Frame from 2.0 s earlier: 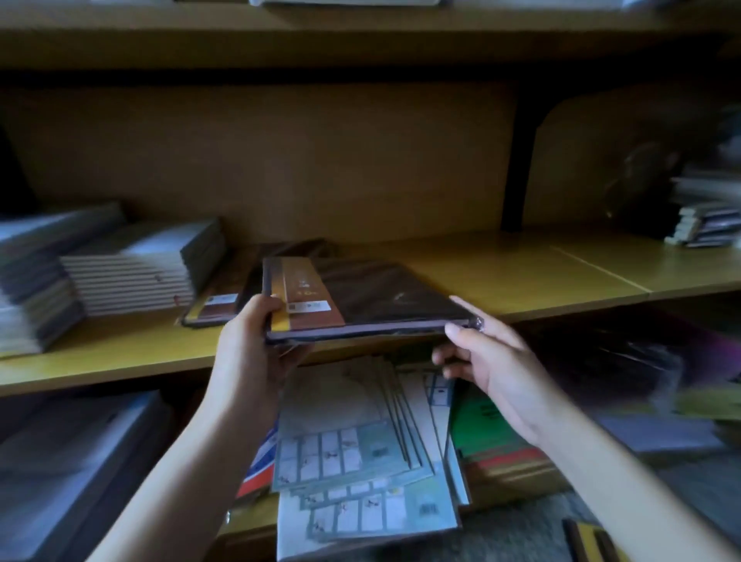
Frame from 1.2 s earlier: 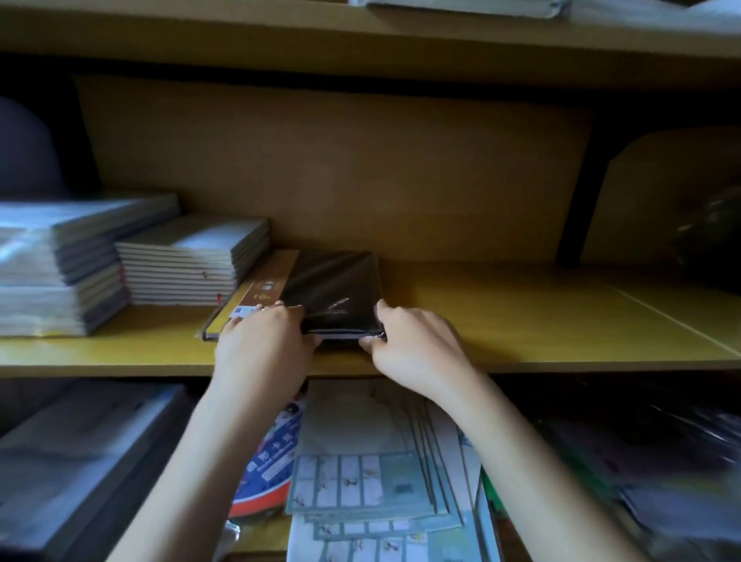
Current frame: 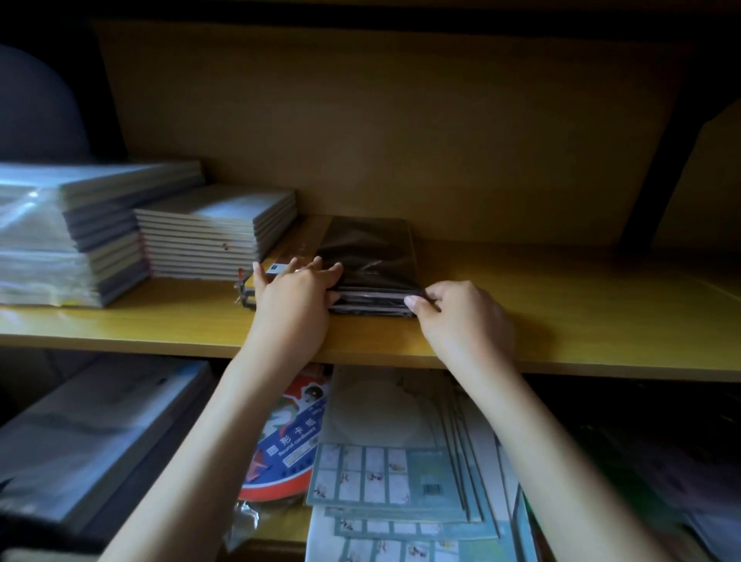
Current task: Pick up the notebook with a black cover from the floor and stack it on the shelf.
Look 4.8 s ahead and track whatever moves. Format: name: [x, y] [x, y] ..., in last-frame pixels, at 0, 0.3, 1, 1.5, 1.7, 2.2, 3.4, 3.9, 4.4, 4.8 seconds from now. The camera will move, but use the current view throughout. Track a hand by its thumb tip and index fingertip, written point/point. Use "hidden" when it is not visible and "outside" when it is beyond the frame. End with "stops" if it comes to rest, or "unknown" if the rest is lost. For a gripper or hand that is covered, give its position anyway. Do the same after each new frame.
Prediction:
black notebook with orange stripe: [342, 254] [343, 254] [359, 250] [359, 250] [359, 250] [359, 250] [359, 250] [359, 250] hidden hidden
black notebook with orange stripe: outside outside outside outside outside outside [694, 410] [414, 291] [363, 267] [345, 252]
left hand: [330, 278]/[338, 245] [327, 279]/[337, 246] outside outside outside outside [632, 366]/[637, 328] [334, 273]/[348, 272] [344, 307]/[339, 261] [308, 285]/[306, 260]
right hand: [412, 285]/[419, 294] [413, 284]/[425, 276] outside outside outside outside outside [541, 351]/[522, 318] [442, 315]/[459, 280] [398, 287]/[428, 291]

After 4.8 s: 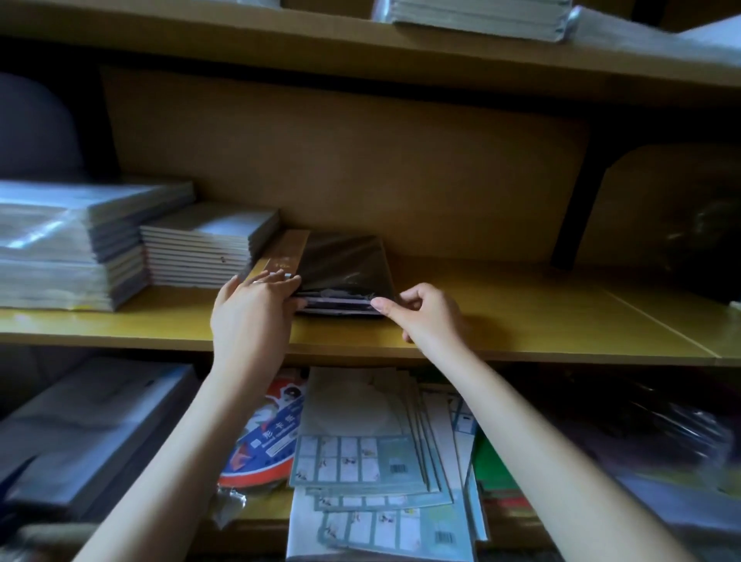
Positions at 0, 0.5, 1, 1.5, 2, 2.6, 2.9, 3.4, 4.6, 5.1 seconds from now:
black notebook with orange stripe: [326, 265] [325, 257] [321, 257] [317, 252] stops
black notebook with orange stripe: outside outside outside outside outside outside outside outside [533, 420] [385, 293]
left hand: [299, 292]/[296, 271] [301, 286]/[296, 263] [282, 286]/[287, 267] [313, 293]/[305, 270] [594, 528]/[589, 525] outside outside outside [483, 384]/[486, 371] [326, 271]/[334, 239]
right hand: [371, 294]/[394, 297] [368, 289]/[374, 263] [363, 300]/[371, 264] [372, 317]/[389, 261] outside outside outside outside outside/[589, 534] [457, 301]/[454, 313]

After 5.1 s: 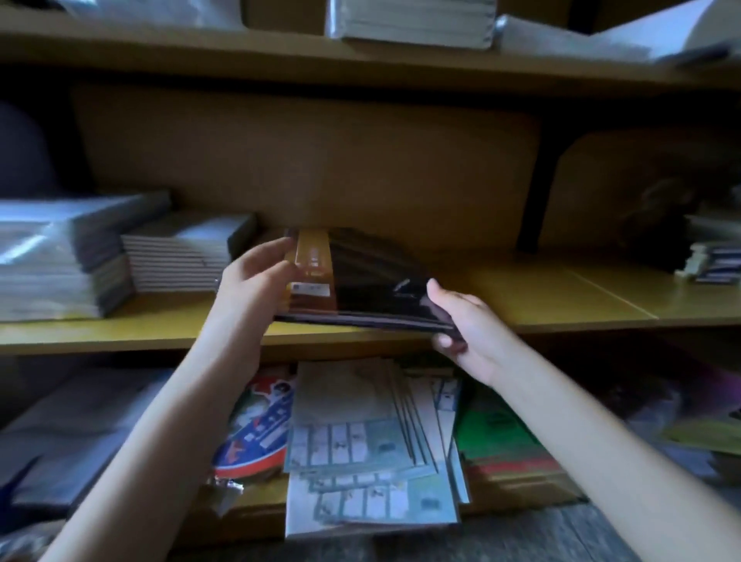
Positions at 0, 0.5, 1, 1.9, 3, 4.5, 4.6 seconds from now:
black notebook with orange stripe: [357, 282] [294, 258] [285, 243] [336, 273] stops
left hand: [299, 264]/[304, 235] [280, 282]/[273, 255] [274, 277]/[272, 258] outside outside outside outside
right hand: [421, 284]/[421, 295] [354, 298]/[370, 262] [367, 272]/[357, 253] outside outside outside outside

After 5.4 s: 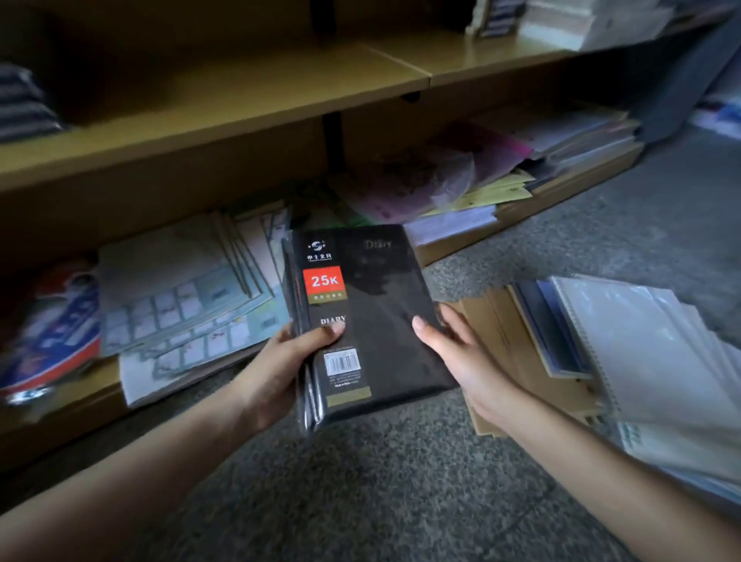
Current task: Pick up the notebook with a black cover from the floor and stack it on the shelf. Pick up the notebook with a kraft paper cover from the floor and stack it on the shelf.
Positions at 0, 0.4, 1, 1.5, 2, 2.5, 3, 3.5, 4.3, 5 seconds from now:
black diary with red label: [296, 324] [72, 84] outside outside outside outside stops
black diary with red label: [370, 319] [260, 164] outside outside outside stops
kraft Naruto notebook: [538, 365] [538, 365] [538, 365] [538, 365] [538, 365] [538, 365] [538, 365] [538, 365] [538, 365] [519, 342]
bunch of kraft Naruto notebooks: [484, 330] [484, 330] [484, 330] [484, 330] [484, 330] [484, 330] [484, 330] [484, 330] [484, 330] [484, 350]
white spiral notebook in plastic wrap: [643, 353] [643, 353] [643, 353] [643, 353] [643, 353] [643, 353] [643, 353] [643, 353] [645, 341] [682, 337]
left hand: [342, 324]/[355, 320] [173, 162]/[200, 152] outside outside outside [221, 290]/[251, 234] [380, 526]/[386, 471] [382, 509]/[415, 481] [492, 397]/[465, 358] [471, 351]/[475, 345]
right hand: [410, 320]/[415, 301] [307, 262]/[310, 215] outside/[44, 65] [74, 114]/[100, 94] [83, 106]/[95, 102] [264, 254]/[249, 228] [482, 459]/[482, 464] [528, 491]/[500, 459] [564, 389]/[573, 349] [502, 448]/[513, 379]

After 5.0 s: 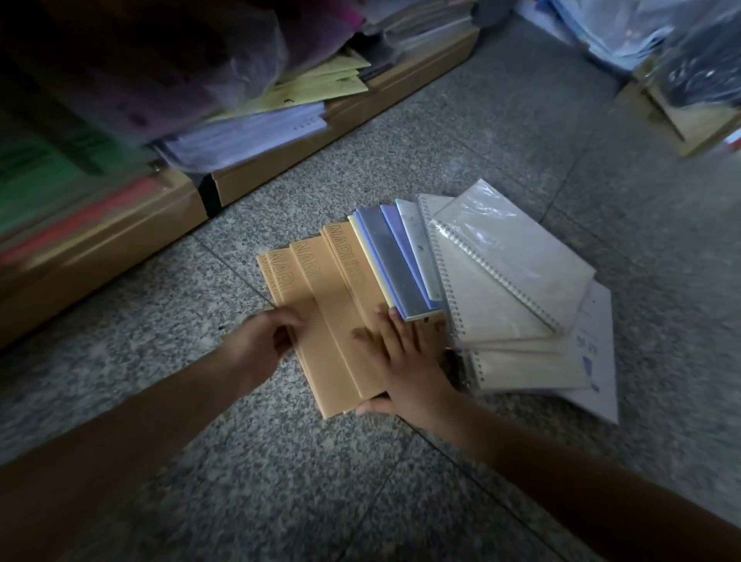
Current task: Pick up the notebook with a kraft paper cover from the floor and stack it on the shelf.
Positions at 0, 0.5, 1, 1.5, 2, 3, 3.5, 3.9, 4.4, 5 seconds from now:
kraft Naruto notebook: [365, 290] [371, 290] [362, 275] [321, 345] [214, 405] [248, 289] outside hidden hidden hidden
kraft Naruto notebook: [342, 307] [341, 297] [333, 284] [208, 394] outside stops
bunch of kraft Naruto notebooks: [313, 330] [318, 319] [317, 299] [209, 399] outside stops
left hand: [305, 321]/[309, 312] [310, 318]/[313, 307] [286, 331]/[290, 340] [174, 344]/[192, 352] [176, 463]/[86, 427] [152, 351]/[135, 252] unknown
right hand: [355, 424]/[361, 336] [380, 393]/[356, 345] [369, 372]/[363, 308] [274, 477]/[259, 400] [276, 400]/[295, 349] [315, 331]/[325, 312] unknown

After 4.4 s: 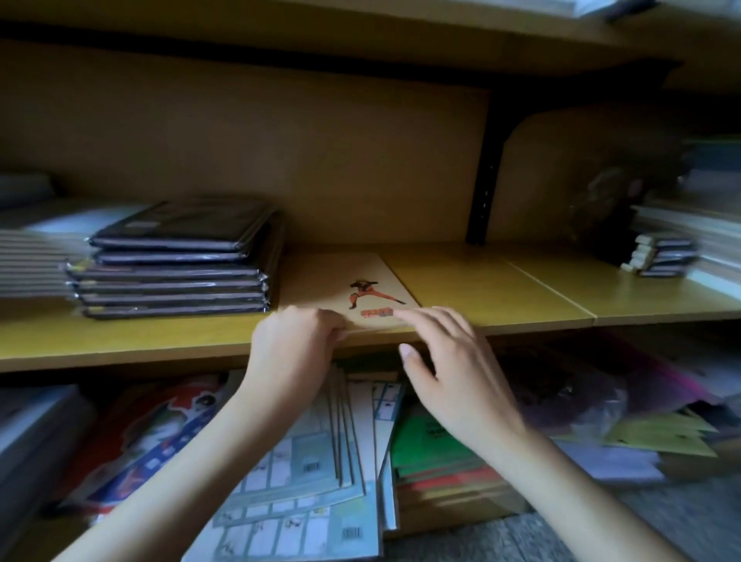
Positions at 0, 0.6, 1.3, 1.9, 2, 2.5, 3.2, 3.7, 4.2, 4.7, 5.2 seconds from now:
kraft Naruto notebook: [345, 292] [340, 281] [362, 307] stops
kraft Naruto notebook: outside outside outside outside outside outside outside [679, 424] [376, 307] [348, 278] [345, 290]
left hand: [340, 323]/[346, 320] [376, 356]/[339, 325] outside/[480, 544] outside outside outside outside [423, 420]/[427, 341] [326, 337]/[327, 324] [290, 296]/[282, 272] [355, 341]/[351, 327]
right hand: [400, 341]/[391, 300] [364, 328]/[353, 292] [523, 549]/[495, 502] outside outside outside outside [588, 473]/[601, 436] [460, 331]/[433, 305] [421, 276]/[412, 295] [409, 318]/[405, 277]

